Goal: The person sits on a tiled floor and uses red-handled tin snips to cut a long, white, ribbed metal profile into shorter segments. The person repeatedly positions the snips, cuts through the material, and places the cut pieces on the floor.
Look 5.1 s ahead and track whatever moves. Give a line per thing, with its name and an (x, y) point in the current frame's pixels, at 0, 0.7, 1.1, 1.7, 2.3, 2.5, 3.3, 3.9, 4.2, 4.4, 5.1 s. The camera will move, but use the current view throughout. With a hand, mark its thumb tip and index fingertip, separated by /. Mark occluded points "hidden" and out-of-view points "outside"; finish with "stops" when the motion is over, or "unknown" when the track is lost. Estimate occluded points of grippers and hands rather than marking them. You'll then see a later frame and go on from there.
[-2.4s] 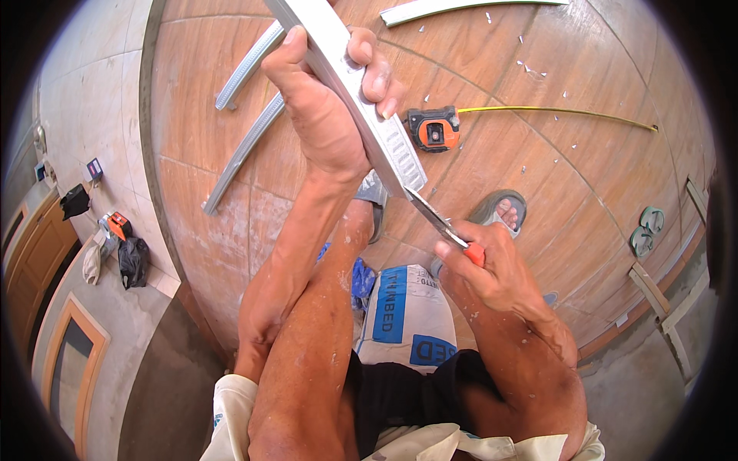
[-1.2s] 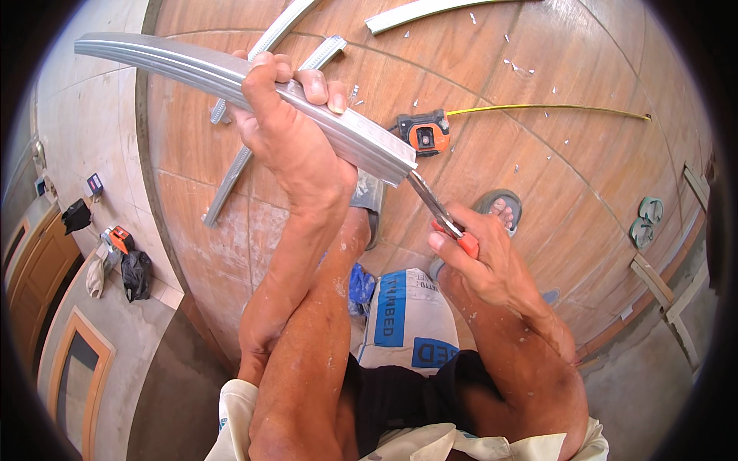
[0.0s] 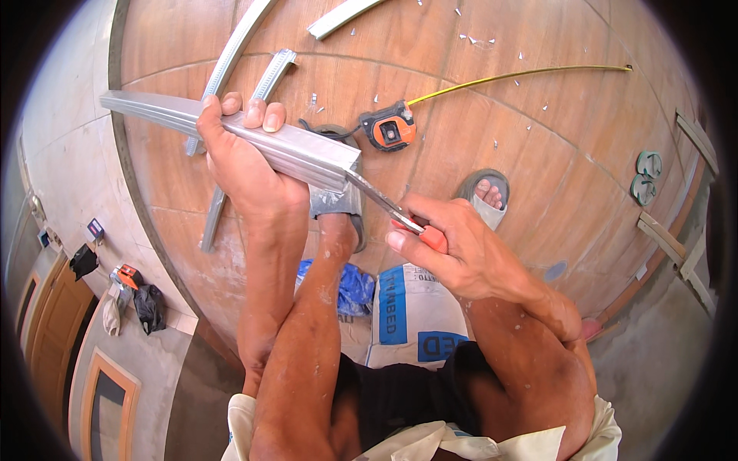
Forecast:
long ribbed metal profile: (225, 129) (190, 129) (184, 129) (183, 127) (184, 129) (184, 128) (189, 124) (194, 123) (190, 129) (191, 131) (179, 122)
red-handled tin snips: (412, 225) (419, 218) (419, 217) (421, 219) (421, 216) (421, 216) (421, 220) (423, 216) (424, 215) (426, 214) (424, 227)
left hand: (208, 95)/(232, 106) (190, 101)/(211, 110) (188, 102)/(205, 111) (190, 99)/(197, 99) (197, 97)/(201, 99) (197, 98)/(199, 96) (208, 93)/(208, 96) (209, 96)/(206, 95) (208, 96)/(207, 99) (203, 102)/(197, 100) (185, 102)/(196, 90)
right hand: (394, 241)/(409, 236) (396, 235)/(420, 232) (396, 234)/(423, 235) (397, 234)/(420, 233) (399, 229)/(423, 230) (399, 230)/(422, 233) (397, 237)/(417, 236) (401, 230)/(424, 230) (403, 227)/(427, 228) (404, 223)/(429, 221) (406, 247)/(411, 238)

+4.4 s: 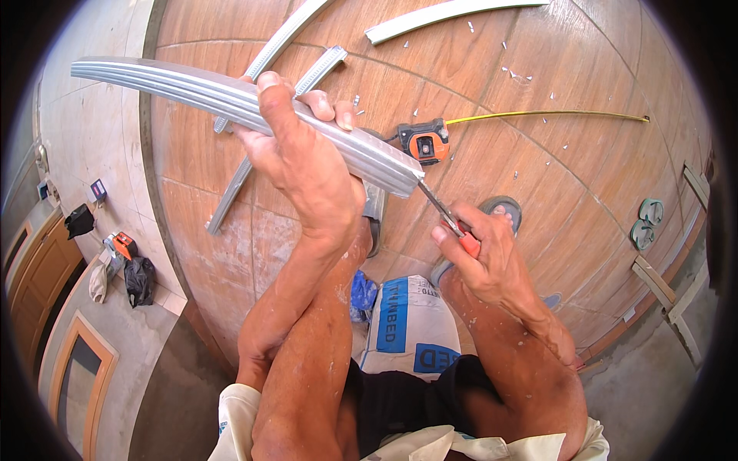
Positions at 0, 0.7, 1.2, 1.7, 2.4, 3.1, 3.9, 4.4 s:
long ribbed metal profile: (247, 103) (237, 90) (279, 75) (296, 72) (282, 74) (301, 71) (299, 76) (240, 71)
red-handled tin snips: (455, 228) (452, 241) (447, 242) (448, 248) (454, 255) (451, 248) (449, 243) (545, 237)
left hand: (273, 75)/(255, 74) (255, 70)/(259, 63) (289, 63)/(296, 43) (308, 61)/(305, 40) (295, 64)/(298, 41) (320, 62)/(320, 36) (318, 64)/(316, 40) (280, 64)/(275, 54)
right hand: (436, 234)/(456, 236) (435, 257)/(436, 249) (430, 259)/(448, 261) (433, 261)/(453, 268) (440, 270)/(460, 277) (436, 263)/(459, 273) (435, 258)/(458, 269) (521, 258)/(515, 240)

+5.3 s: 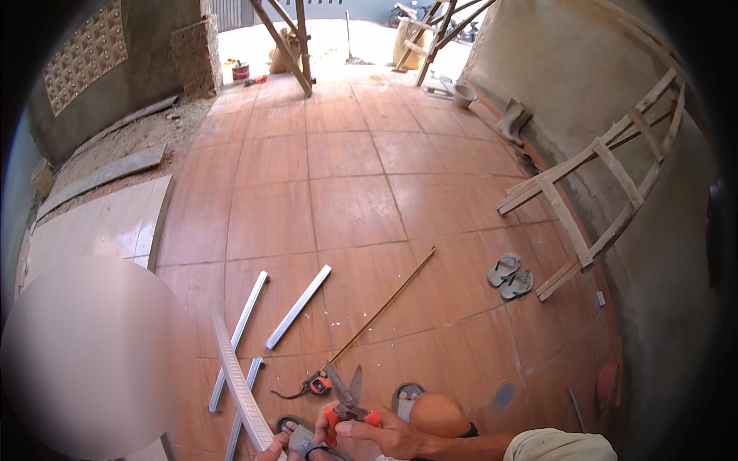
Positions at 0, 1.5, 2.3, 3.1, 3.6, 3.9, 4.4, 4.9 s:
long ribbed metal profile: (251, 413) hidden hidden hidden (319, 127) (290, 56) outside outside
red-handled tin snips: (349, 408) outside hidden hidden hidden hidden hidden hidden
left hand: (275, 434)/(286, 424) (302, 10)/(294, 20) outside (408, 111)/(418, 116) (328, 123)/(339, 119) (281, 55)/(286, 55) outside outside
right hand: (345, 425)/(324, 426) outside unknown

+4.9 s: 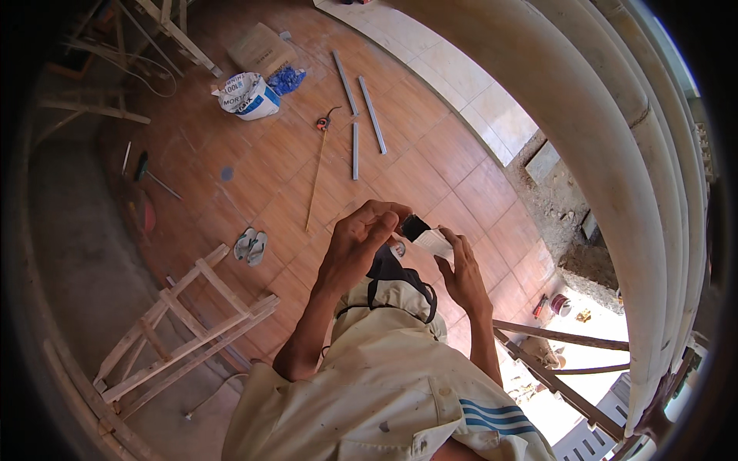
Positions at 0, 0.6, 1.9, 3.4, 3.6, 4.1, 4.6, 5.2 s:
long ribbed metal profile: (439, 244) (456, 272) (408, 286) (237, 154) (198, 152) (183, 143) (218, 137) (218, 116)
left hand: (392, 210)/(405, 211) (415, 229)/(416, 221) (335, 226)/(351, 222) (202, 164)/(203, 165) (176, 163)/(179, 162) (169, 142)/(169, 140) (204, 118)/(206, 122) (232, 89)/(233, 92)
right hand: (440, 258)/(443, 226) (449, 286)/(453, 248) (406, 302)/(390, 283) (251, 164)/(255, 174) (207, 161)/(212, 171) (190, 156)/(194, 167) (216, 157)/(225, 160) (208, 130)/(212, 138)

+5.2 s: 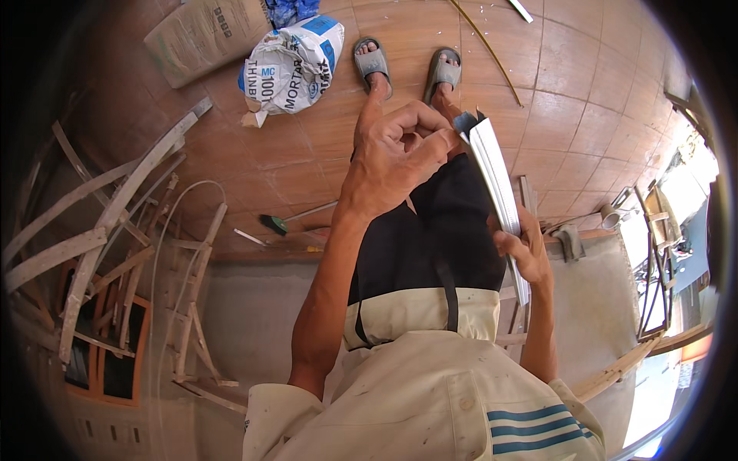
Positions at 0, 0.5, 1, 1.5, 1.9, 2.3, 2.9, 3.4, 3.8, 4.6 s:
long ribbed metal profile: (507, 221) (500, 234) (520, 228) (558, 250) (546, 278) (557, 271) (568, 309) (552, 314) (521, 317) (602, 299)
left hand: (447, 142)/(450, 141) (466, 144)/(461, 140) (495, 138)/(498, 133) (563, 207)/(551, 209) (538, 211)/(535, 204) (551, 167)/(540, 146) (588, 305)/(610, 297) (574, 289)/(594, 293) (570, 274)/(589, 277) (649, 314)/(652, 309)
right hand: (499, 240)/(493, 225) (492, 244)/(469, 230) (510, 231)/(503, 221) (526, 249)/(538, 226) (534, 274)/(534, 249) (550, 274)/(563, 251) (539, 287)/(558, 268) (522, 294)/(547, 279) (497, 290)/(529, 285) (596, 298)/(615, 290)

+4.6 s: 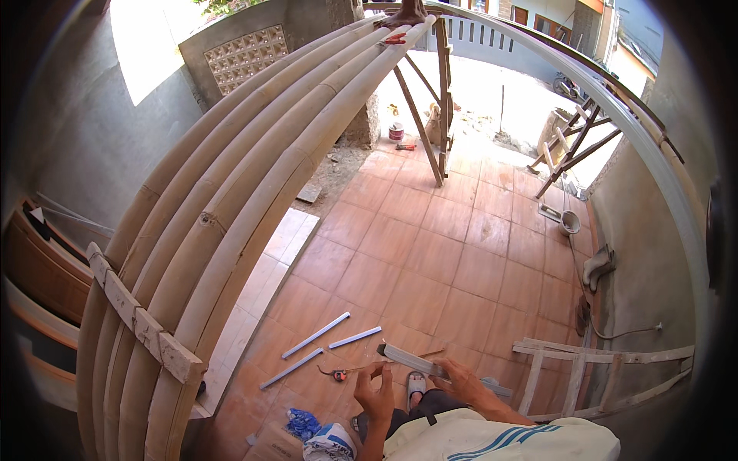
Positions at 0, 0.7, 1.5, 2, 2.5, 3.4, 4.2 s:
long ribbed metal profile: (442, 372) (418, 277) (379, 262) (413, 355) (358, 416) (302, 384) (328, 389)
red-handled tin snips: (394, 38) (394, 38) hidden hidden (446, 388) (390, 382) (396, 381)
left hand: (385, 368)/(380, 367) (374, 264)/(388, 262) (386, 247)/(385, 251) (397, 349)/(395, 352) (346, 410)/(346, 412) (333, 380)/(329, 380) (358, 403)/(355, 402)
right hand: (432, 381)/(434, 364) (414, 282)/(408, 264) (385, 45)/(386, 45) unknown

